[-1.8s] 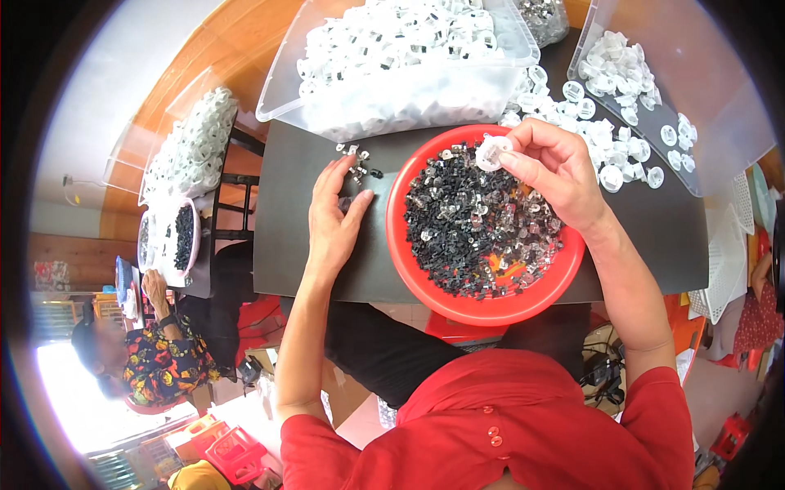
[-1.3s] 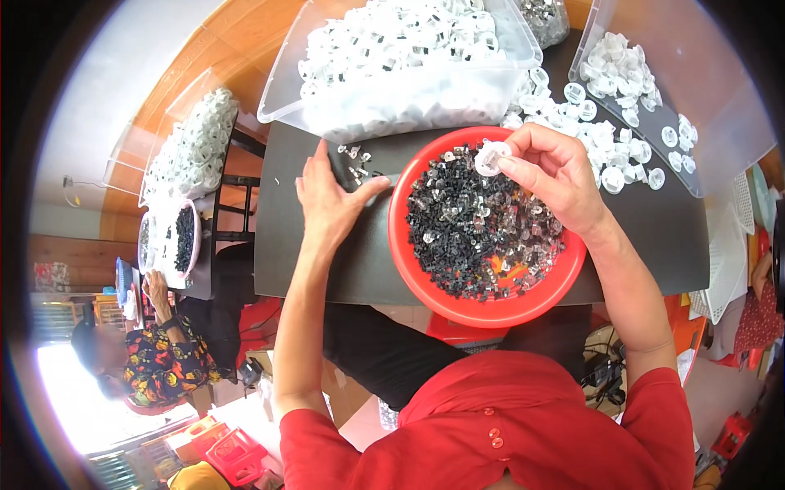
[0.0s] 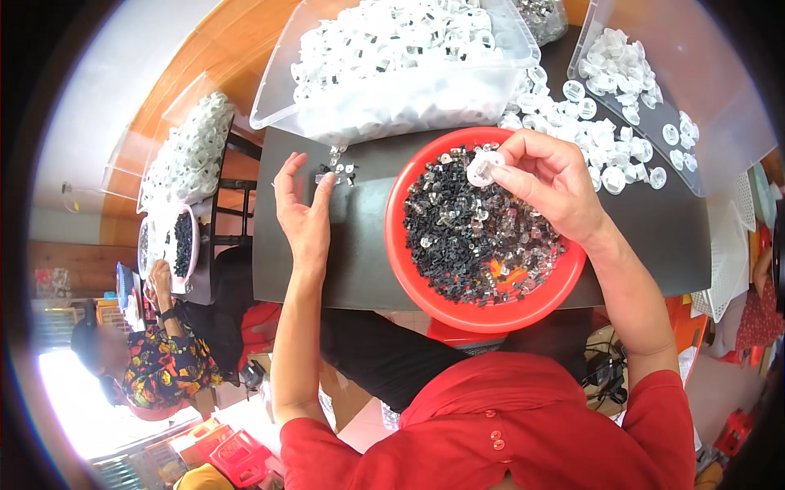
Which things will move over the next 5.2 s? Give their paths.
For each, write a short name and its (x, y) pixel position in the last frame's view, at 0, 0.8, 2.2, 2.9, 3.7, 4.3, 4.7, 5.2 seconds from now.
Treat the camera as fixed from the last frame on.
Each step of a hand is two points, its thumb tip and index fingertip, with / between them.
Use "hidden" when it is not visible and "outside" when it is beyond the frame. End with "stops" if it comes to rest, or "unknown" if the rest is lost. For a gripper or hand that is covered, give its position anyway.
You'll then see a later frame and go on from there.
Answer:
white round plastic housing: (485, 169) (484, 170) (483, 173) (479, 179) (475, 190) (475, 192) (475, 193) (466, 205)
left hand: (333, 177)/(304, 157) (352, 152)/(330, 153) (337, 153)/(330, 155) (342, 161)/(324, 147) (334, 154)/(325, 140) stops
right hand: (494, 178)/(500, 178) (496, 178)/(501, 178) (493, 182)/(499, 181) (492, 188)/(497, 186) (488, 198)/(497, 195) (488, 201)/(498, 200) (490, 202)/(499, 201) (482, 213)/(495, 211)

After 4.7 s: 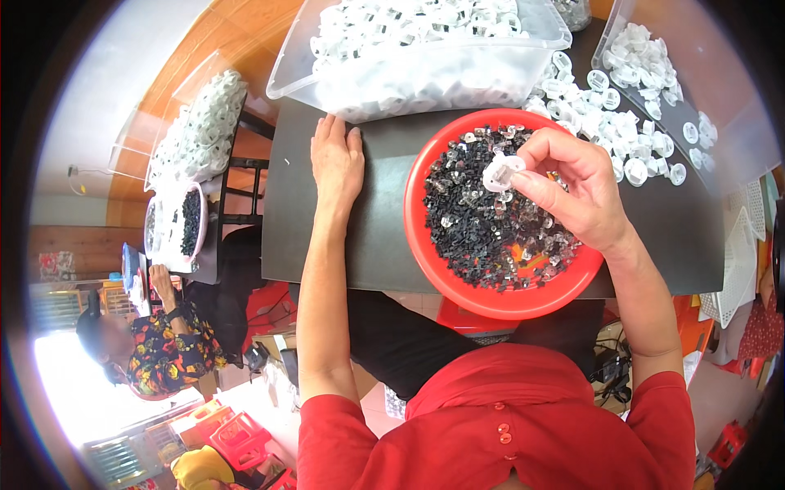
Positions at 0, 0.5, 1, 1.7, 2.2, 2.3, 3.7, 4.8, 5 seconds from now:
white round plastic housing: (502, 173) (492, 184) (491, 184) (490, 193) (487, 195) (488, 194) (477, 201) (439, 225) (442, 224)
left hand: (354, 130)/(342, 117) (356, 131)/(341, 115) (356, 133)/(340, 115) (357, 133)/(337, 116) (357, 135)/(338, 118) (357, 135)/(339, 117) (463, 208)/(465, 167) (421, 229)/(435, 198) (422, 227)/(438, 197)
right hand: (517, 182)/(525, 182) (508, 193)/(521, 192) (508, 193)/(519, 189) (508, 204)/(523, 198) (508, 204)/(521, 199) (508, 203)/(520, 198) (503, 208)/(512, 207) (560, 237)/(559, 229) (566, 228)/(564, 223)

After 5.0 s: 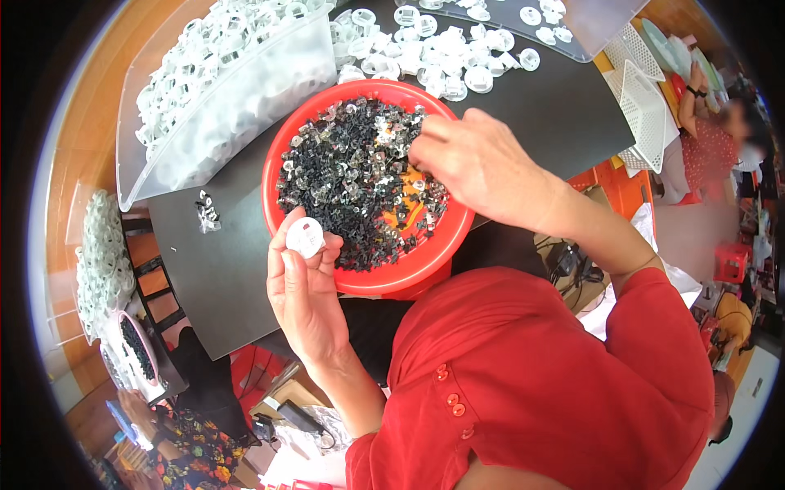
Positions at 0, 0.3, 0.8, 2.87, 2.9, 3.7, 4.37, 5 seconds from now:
white round plastic housing: (304, 238) (304, 237) (323, 232) (373, 197) (373, 197) (379, 211) hidden hidden
left hand: (285, 253)/(291, 214) (288, 250)/(292, 213) (316, 232)/(307, 200) (355, 210)/(350, 169) (357, 212)/(351, 170) (383, 220)/(371, 182) (263, 259)/(247, 240) (250, 248)/(252, 238)
right hand: (428, 171)/(423, 168) (416, 200)/(418, 190) (410, 196)/(412, 188) (403, 202)/(403, 196) (402, 203)/(402, 197) (401, 218)/(408, 206) (392, 53)/(397, 49) (466, 147)/(469, 144)

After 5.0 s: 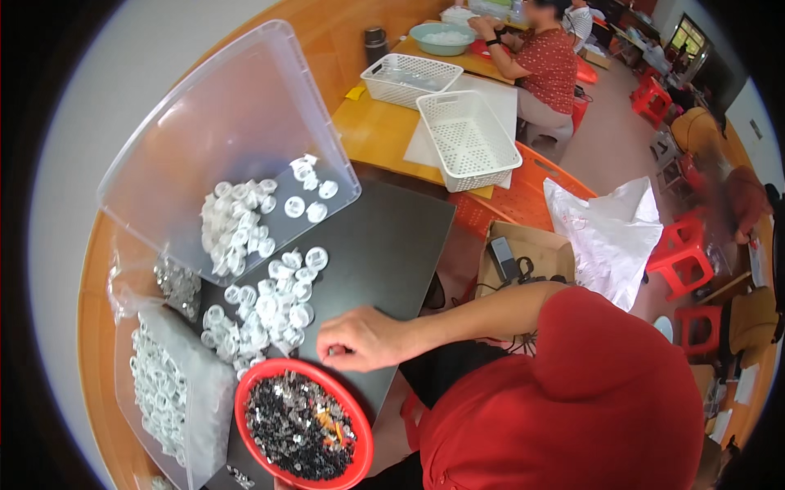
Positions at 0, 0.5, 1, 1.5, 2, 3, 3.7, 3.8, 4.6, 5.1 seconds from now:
white round plastic housing: hidden hidden (298, 307) (299, 409) (328, 466) (317, 472) (321, 474) stops
left hand: (276, 486)/(274, 479) (276, 476)/(267, 469) (280, 476)/(274, 468) (312, 463)/(291, 455) (321, 468)/(319, 463) (304, 485)/(295, 462) (305, 486)/(299, 464) (308, 483)/(303, 463) (312, 469)/(312, 461) (314, 465)/(312, 460)
right hand: (331, 360)/(332, 355) (330, 362)/(333, 355) (308, 317)/(296, 297) (297, 398)/(316, 404) (330, 458)/(336, 453) (301, 386)/(297, 383) (332, 423)/(328, 424) (333, 425)/(329, 426) (311, 463)/(308, 462) (312, 462)/(310, 458)

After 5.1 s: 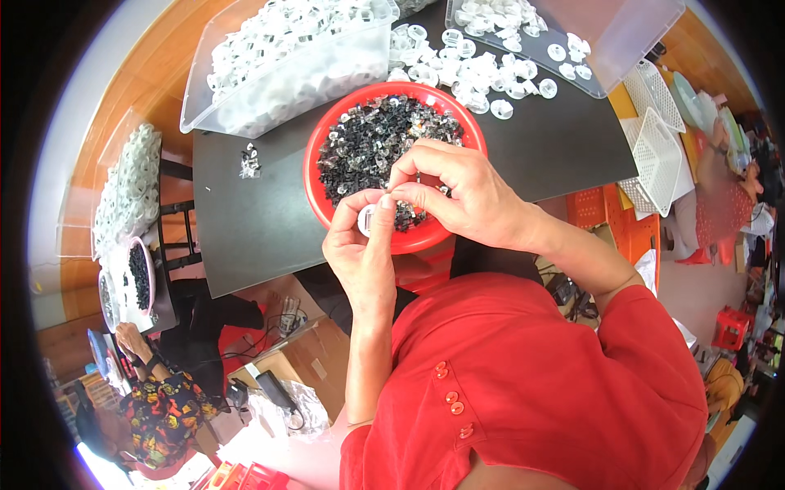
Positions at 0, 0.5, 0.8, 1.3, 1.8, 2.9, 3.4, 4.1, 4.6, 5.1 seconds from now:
white round plastic housing: (369, 220) (391, 198) (385, 200) (384, 189) (387, 193) (366, 205) (371, 206) hidden hidden hidden
left hand: (384, 200)/(384, 196) (369, 201)/(377, 172) (368, 202)/(374, 173) (379, 198)/(373, 167) (385, 200)/(380, 168) (358, 209)/(357, 181) (366, 205)/(367, 181) (388, 198)/(387, 191) (380, 194)/(383, 190) (378, 190)/(383, 185)
right hand: (404, 191)/(405, 186) (407, 197)/(410, 194) (405, 204)/(403, 199) (400, 178)/(388, 168) (408, 191)/(397, 184) (448, 152)/(447, 156) (442, 153)/(444, 157) (417, 193)/(418, 189) (416, 193)/(414, 188) (413, 190)/(411, 182)

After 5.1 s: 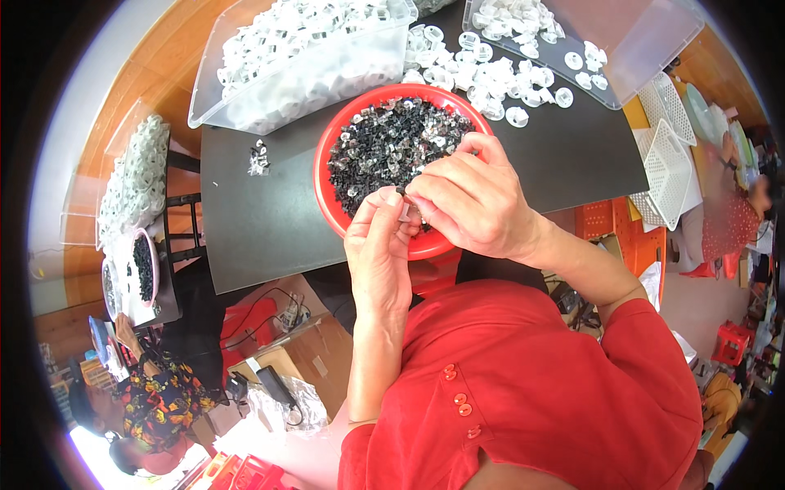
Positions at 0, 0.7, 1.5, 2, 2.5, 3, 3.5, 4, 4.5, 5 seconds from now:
white round plastic housing: hidden hidden (400, 193) (396, 199) (382, 214) (254, 0) hidden hidden hidden hidden
left hand: (390, 195)/(396, 190) (391, 193)/(398, 188) (383, 197)/(388, 169) (388, 210)/(383, 179) (393, 225)/(382, 198) (354, 301)/(348, 208) outside unknown
right hand: (426, 197)/(425, 190) (421, 192)/(428, 187) (421, 197)/(428, 190) (415, 212)/(423, 200) (400, 225)/(409, 216) (265, 11)/(274, 9) (507, 81)/(501, 72) (511, 117)/(507, 110) (508, 133)/(510, 127) (511, 117)/(513, 108)

